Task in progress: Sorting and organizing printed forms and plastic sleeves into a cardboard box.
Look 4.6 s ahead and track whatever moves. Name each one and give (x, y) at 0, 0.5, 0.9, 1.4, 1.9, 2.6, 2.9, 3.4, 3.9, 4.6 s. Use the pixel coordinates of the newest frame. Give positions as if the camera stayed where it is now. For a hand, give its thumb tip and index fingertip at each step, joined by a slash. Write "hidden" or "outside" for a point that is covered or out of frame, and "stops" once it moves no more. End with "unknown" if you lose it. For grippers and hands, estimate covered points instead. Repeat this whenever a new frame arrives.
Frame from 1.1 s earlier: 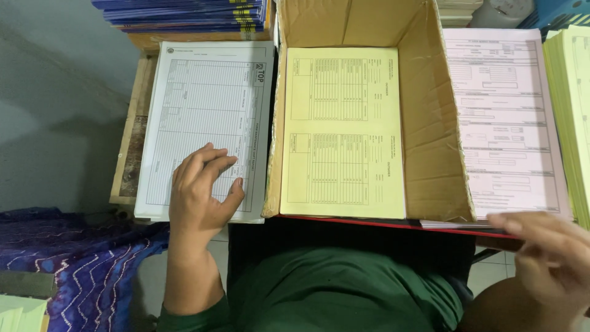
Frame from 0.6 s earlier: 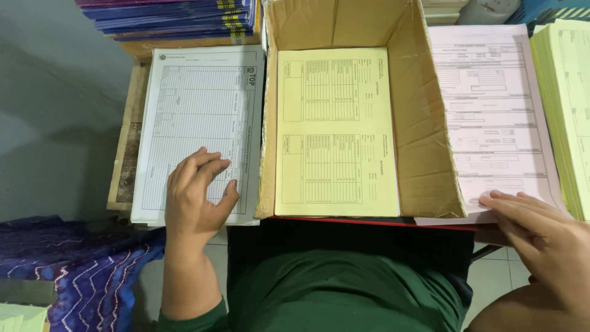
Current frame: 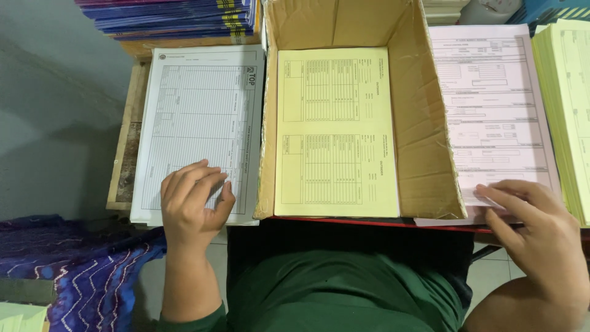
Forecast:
pink printed form: (490, 122) (497, 144) (497, 122) (350, 105) (333, 135) (334, 131) (333, 131) (335, 130) (333, 129) (332, 64)
pale blue-white printed forms: (198, 134) (199, 134) (199, 131) (200, 133) (200, 129) (201, 127) (180, 110) (216, 125) (220, 121) (340, 142)
left hand: (225, 181)/(224, 176) (214, 226)/(216, 196) (206, 221)/(216, 203) (205, 212)/(209, 200) (204, 200)/(212, 198) (176, 184)/(160, 185) (155, 188)/(134, 194) (193, 179)/(174, 187) (210, 205)/(191, 209) (362, 203)/(365, 212)
right hand: (493, 205)/(480, 187) (543, 190)/(536, 174) (527, 192)/(530, 190) (354, 198)/(336, 182) (328, 228)/(313, 209) (327, 219)/(316, 203) (327, 217)/(317, 203) (327, 216)/(320, 205) (334, 215)/(322, 203) (351, 287)/(344, 280)

